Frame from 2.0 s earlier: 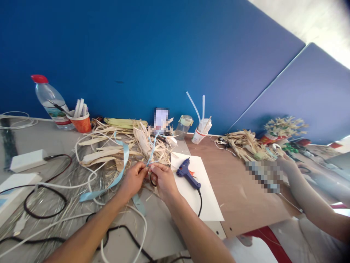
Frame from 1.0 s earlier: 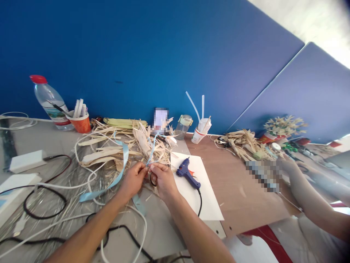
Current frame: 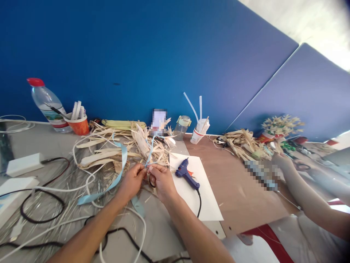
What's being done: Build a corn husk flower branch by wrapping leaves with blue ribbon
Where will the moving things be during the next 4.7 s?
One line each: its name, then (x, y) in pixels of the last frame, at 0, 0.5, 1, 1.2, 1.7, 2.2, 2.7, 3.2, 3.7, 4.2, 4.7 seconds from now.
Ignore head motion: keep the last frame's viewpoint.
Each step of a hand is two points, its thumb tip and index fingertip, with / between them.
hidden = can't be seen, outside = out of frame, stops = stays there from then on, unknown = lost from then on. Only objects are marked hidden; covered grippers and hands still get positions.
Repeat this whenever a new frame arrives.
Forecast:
corn husk flower branch with blue-wrapped stem: (151, 146) (151, 147) (151, 147) (151, 146) (150, 144) (148, 145) (144, 143) (144, 144) (148, 144) (151, 144) (159, 145)
left hand: (147, 168)/(146, 175) (147, 169)/(145, 176) (147, 169)/(145, 176) (147, 169)/(145, 176) (146, 168)/(145, 174) (147, 167)/(145, 172) (145, 164)/(145, 169) (143, 164)/(144, 173) (147, 167)/(149, 163) (151, 172)/(149, 158) (145, 164)/(149, 161)
right hand: (150, 168)/(148, 168) (150, 168)/(148, 168) (150, 169)/(148, 168) (149, 168)/(148, 168) (148, 170)/(146, 167) (147, 170)/(146, 165) (149, 166)/(151, 172) (149, 168)/(151, 166) (149, 166)/(149, 166) (149, 166)/(148, 167) (154, 162)/(157, 165)

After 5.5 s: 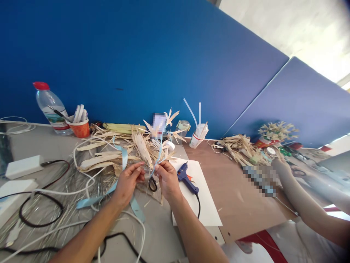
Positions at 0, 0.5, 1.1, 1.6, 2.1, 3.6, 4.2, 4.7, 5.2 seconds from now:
corn husk flower branch with blue-wrapped stem: (161, 148) (161, 147) (161, 147) (161, 147) (159, 147) (167, 148) (169, 148) (161, 145) (162, 145)
left hand: (144, 167)/(144, 164) (144, 167)/(143, 169) (140, 164)/(138, 176) (145, 169)/(148, 166) (153, 173)/(153, 179) (155, 177)/(153, 183) (156, 177)/(154, 184) (153, 175)/(154, 180) (155, 178)/(154, 183)
right hand: (155, 166)/(157, 167) (156, 166)/(158, 166) (156, 166)/(158, 167) (156, 166)/(158, 167) (156, 165)/(153, 169) (153, 168)/(157, 172) (152, 170)/(159, 172) (161, 163)/(150, 167) (156, 171)/(155, 172)

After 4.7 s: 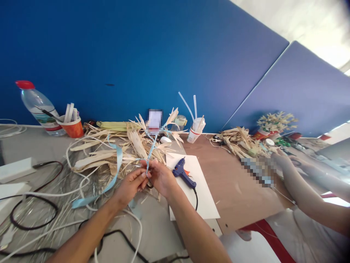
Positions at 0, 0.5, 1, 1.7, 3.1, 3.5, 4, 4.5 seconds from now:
corn husk flower branch with blue-wrapped stem: (155, 142) (156, 141) (158, 144) (149, 142) (147, 144) (154, 143) (154, 143) (158, 147)
right hand: (155, 160)/(143, 165) (150, 169)/(150, 169) (147, 168)/(152, 169) (150, 164)/(148, 168) (149, 163)/(146, 164) (147, 166)/(148, 169) (147, 167)/(152, 171) (148, 166)/(155, 168)

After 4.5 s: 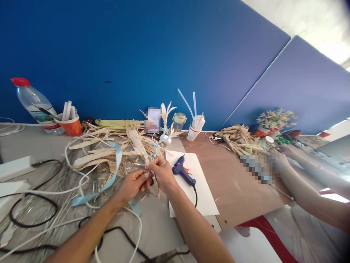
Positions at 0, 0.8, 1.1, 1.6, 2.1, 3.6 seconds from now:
corn husk flower branch with blue-wrapped stem: (157, 145) (156, 144) (148, 141) (144, 140) (152, 141) (153, 112)
right hand: (147, 163)/(154, 166) (147, 163)/(154, 166) (148, 161)/(145, 164) (144, 165)/(145, 166) (146, 161)/(149, 166) (138, 149)/(137, 148)

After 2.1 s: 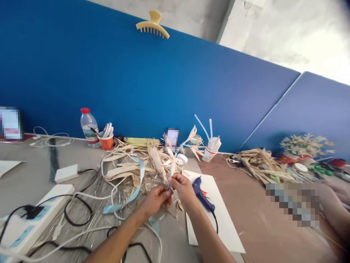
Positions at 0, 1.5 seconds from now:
corn husk flower branch with blue-wrapped stem: (174, 159) (177, 135)
right hand: (168, 178)/(171, 183) (163, 166)/(162, 165)

